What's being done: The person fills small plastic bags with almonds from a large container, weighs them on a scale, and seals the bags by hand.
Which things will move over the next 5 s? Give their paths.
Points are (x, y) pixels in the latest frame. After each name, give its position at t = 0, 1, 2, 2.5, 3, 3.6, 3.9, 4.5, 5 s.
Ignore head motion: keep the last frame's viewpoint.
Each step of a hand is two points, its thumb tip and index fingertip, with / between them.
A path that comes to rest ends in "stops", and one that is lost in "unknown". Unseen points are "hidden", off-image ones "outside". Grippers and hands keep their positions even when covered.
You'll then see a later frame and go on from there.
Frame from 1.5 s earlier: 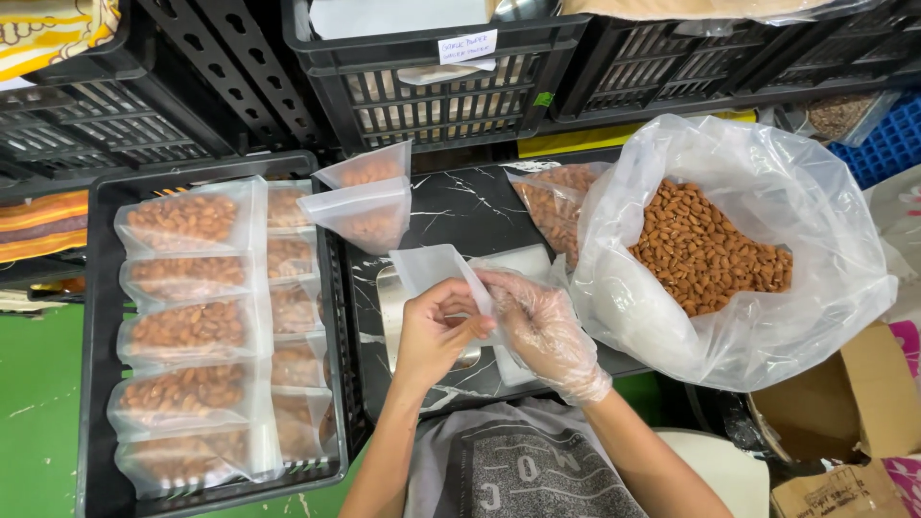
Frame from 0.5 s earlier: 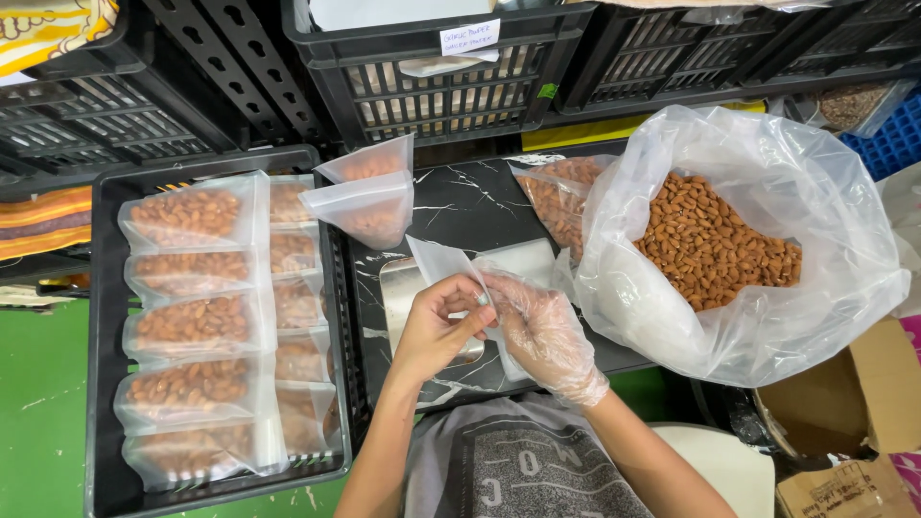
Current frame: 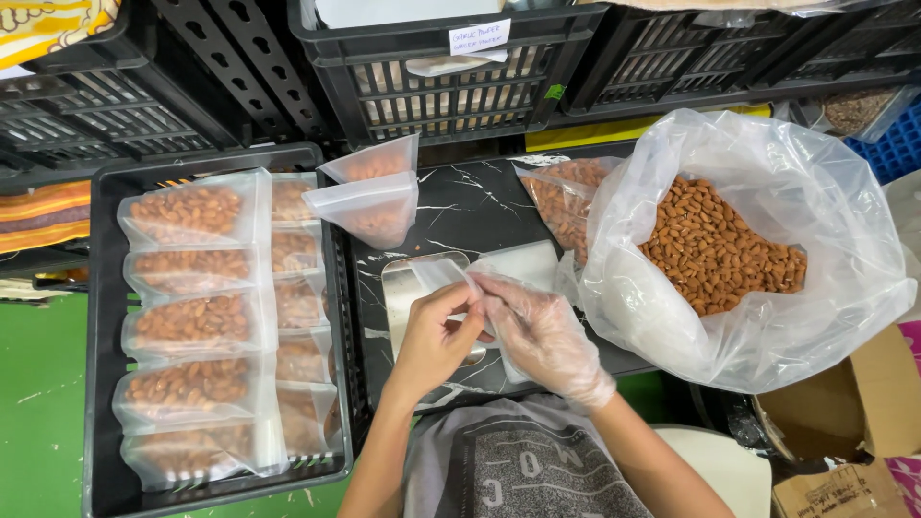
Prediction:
small translucent zip pouch: (449, 283) (440, 270) (453, 284) (518, 264) (549, 294) (591, 325) (635, 325) (625, 276) (661, 252)
left hand: (486, 305)/(484, 325) (490, 311)/(476, 323) (498, 325)/(487, 325) (543, 346)/(533, 348) (559, 354)/(551, 361) (524, 278)/(518, 291) (554, 284)/(545, 300) (672, 352)/(727, 262) (686, 303)/(650, 200)
right hand: (490, 301)/(462, 279) (487, 297)/(513, 318) (520, 305)/(526, 316) (535, 258)/(515, 238) (523, 269)/(517, 268) (569, 285)/(575, 300) (603, 292)/(588, 290) (730, 268)/(696, 266) (664, 183)/(662, 189)

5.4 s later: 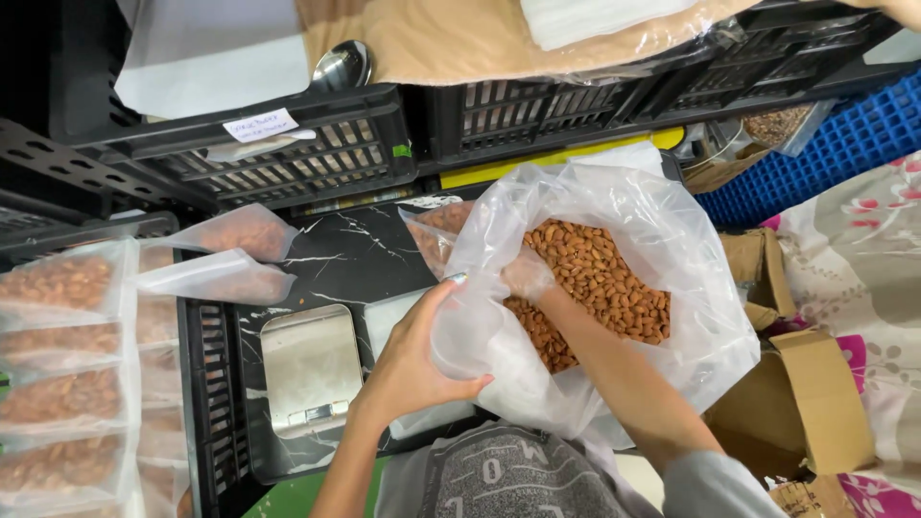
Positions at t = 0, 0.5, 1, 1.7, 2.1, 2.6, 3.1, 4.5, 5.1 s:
small translucent zip pouch: (463, 334) (464, 335) (466, 334) (524, 337) (530, 334) (516, 341) (509, 341) (514, 323) (551, 320)
handful of almonds: hidden hidden (569, 289) (610, 291) (598, 307) (559, 324) hidden hidden hidden
handful of almonds: hidden hidden hidden hidden hidden hidden hidden (593, 294) (629, 287)
left hand: (484, 388)/(456, 282) (486, 390)/(450, 284) (496, 389)/(455, 284) (558, 373)/(544, 280) (563, 370)/(527, 282) (555, 376)/(507, 298) (537, 372)/(499, 294) (544, 364)/(506, 267) (575, 356)/(565, 263)
right hand: (483, 265)/(492, 270) (506, 304)/(511, 306) (587, 255)/(576, 265) (640, 247)/(627, 259) (636, 259)/(609, 284) (614, 272)/(575, 304) (560, 237)/(558, 241) (607, 259)/(587, 268) (673, 244)/(646, 254)

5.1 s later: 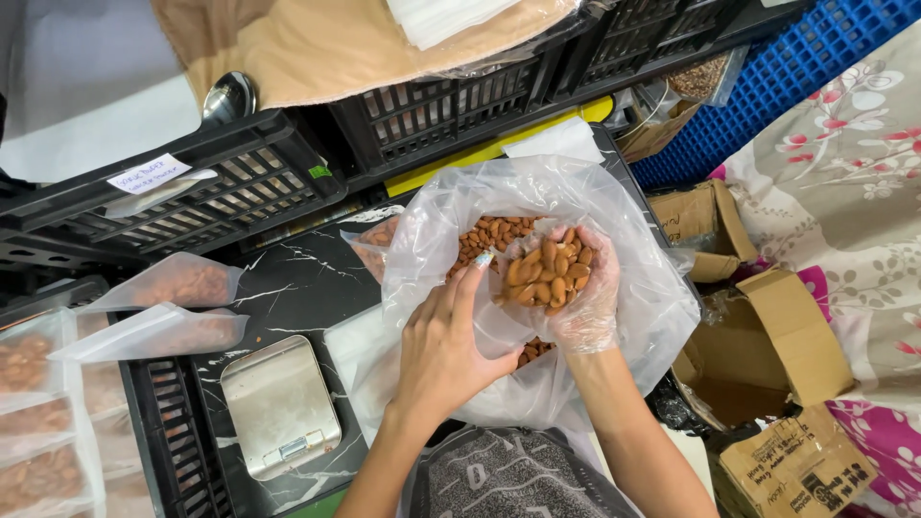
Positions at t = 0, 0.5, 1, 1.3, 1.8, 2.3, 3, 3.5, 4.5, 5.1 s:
small translucent zip pouch: (482, 319) (485, 320) (487, 316) (478, 314) (455, 323) (346, 383) (267, 410) (228, 435) (229, 421) (229, 421)
handful of almonds: (548, 273) (531, 282) (528, 281) (509, 288) hidden hidden hidden hidden hidden hidden
handful of almonds: hidden hidden hidden hidden hidden hidden hidden hidden (501, 279) (515, 292)
left hand: (514, 350)/(482, 261) (518, 349)/(478, 265) (515, 344)/(473, 262) (504, 348)/(454, 263) (477, 358)/(422, 276) (377, 399)/(277, 389) (307, 400)/(201, 446) (277, 433)/(155, 485) outside/(230, 509) (350, 450)/(355, 441)
right hand: (582, 224)/(557, 238) (560, 228)/(529, 247) (562, 228)/(544, 258) (552, 232)/(542, 270) (509, 240)/(522, 291) (514, 253)/(510, 244) (463, 327)/(467, 315) (476, 297)/(487, 298) (505, 256)/(490, 253) (530, 264)/(522, 266)

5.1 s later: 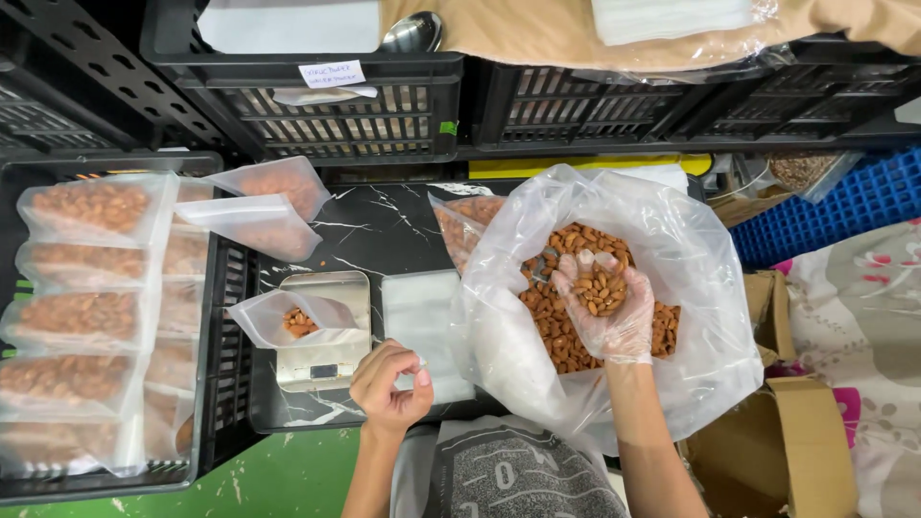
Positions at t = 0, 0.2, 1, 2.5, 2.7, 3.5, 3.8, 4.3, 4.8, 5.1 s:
handful of almonds: (599, 289) (602, 286) (395, 266) (258, 264) hidden hidden hidden hidden hidden hidden
handful of almonds: hidden hidden hidden hidden hidden hidden hidden (580, 282) (588, 288) (561, 276)
left hand: (422, 371)/(418, 369) (428, 372)/(424, 372) (243, 394)/(243, 372) (160, 368)/(161, 321) (138, 397)/(143, 352) (453, 325)/(480, 322) (494, 326)/(519, 325) (492, 324)/(520, 324) (475, 326)/(503, 327) (410, 348)/(442, 347)
right hand: (624, 267)/(613, 268) (628, 260)/(618, 264) (381, 215)/(392, 243) (237, 215)/(264, 267) (249, 210)/(270, 262) (548, 291)/(554, 281) (527, 319)/(527, 312) (595, 244)/(578, 249) (600, 246)/(601, 262) (560, 227)/(574, 262)

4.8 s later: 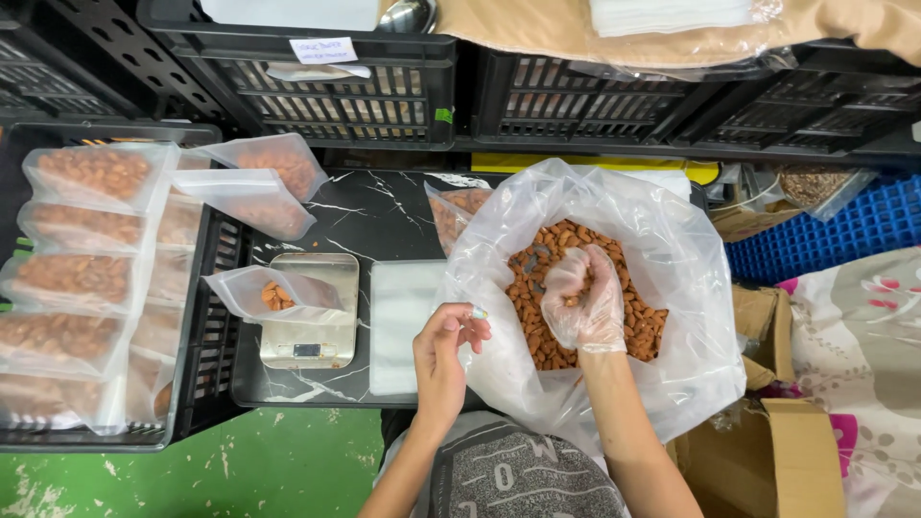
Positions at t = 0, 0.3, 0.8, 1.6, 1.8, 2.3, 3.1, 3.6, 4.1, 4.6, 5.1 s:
handful of almonds: (574, 289) (543, 273) (259, 329) (118, 418) (123, 422) (124, 428) (161, 357) (253, 243) (209, 257) (211, 251) (228, 246)
left hand: (450, 316)/(479, 319) (383, 333)/(415, 334) (175, 418)/(194, 393) (123, 447)/(134, 404) (125, 452)/(131, 408) (127, 456)/(125, 411) (114, 419)/(132, 369) (123, 366)/(150, 336) (118, 357)/(142, 336) (113, 360)/(135, 343) (110, 362)/(132, 345)
right hand: (589, 247)/(588, 263) (546, 224)/(557, 260) (226, 285)/(263, 316) (83, 376)/(96, 435) (82, 395)/(102, 434) (79, 416)/(102, 439) (119, 318)/(150, 355) (230, 199)/(256, 250) (179, 212)/(200, 253) (185, 204)/(207, 254) (207, 192)/(224, 246)

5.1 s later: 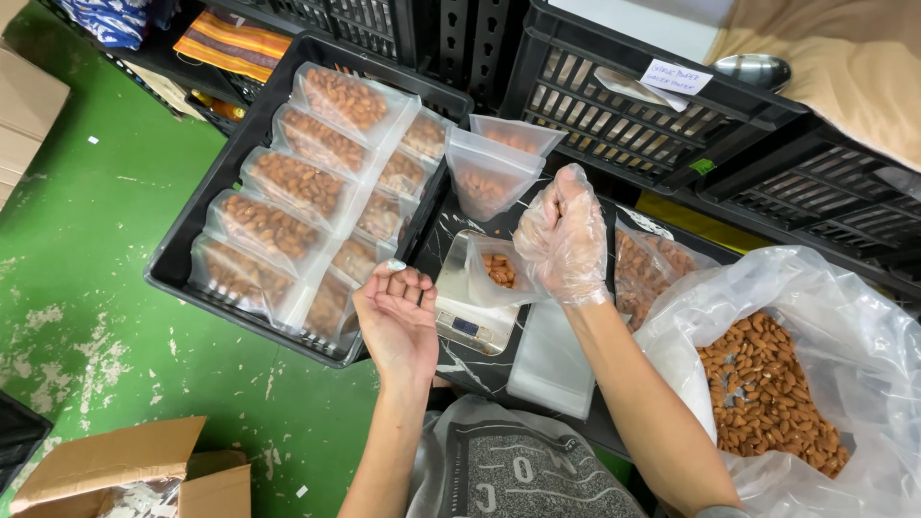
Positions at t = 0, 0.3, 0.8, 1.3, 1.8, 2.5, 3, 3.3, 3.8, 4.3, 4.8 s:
handful of almonds: (557, 223) (570, 224) (571, 229) (553, 229) (574, 233) (579, 233) (666, 269) (844, 370) hidden hidden hidden
left hand: (371, 278)/(394, 271) (370, 279)/(392, 272) (378, 275)/(399, 270) (383, 273)/(402, 268) (378, 273)/(397, 268) (383, 270)/(400, 264) (521, 283)/(544, 278) (669, 340)/(704, 342) (600, 304)/(626, 300) (472, 299)/(480, 245) (495, 293)/(486, 260)
right hand: (563, 170)/(555, 222) (582, 168)/(583, 196) (587, 173)/(583, 221) (561, 174)/(545, 224) (589, 165)/(582, 218) (558, 188)/(575, 217) (698, 213)/(679, 270) (835, 348)/(835, 352) (845, 311)/(851, 288) (495, 317)/(522, 250) (498, 276)/(509, 254)

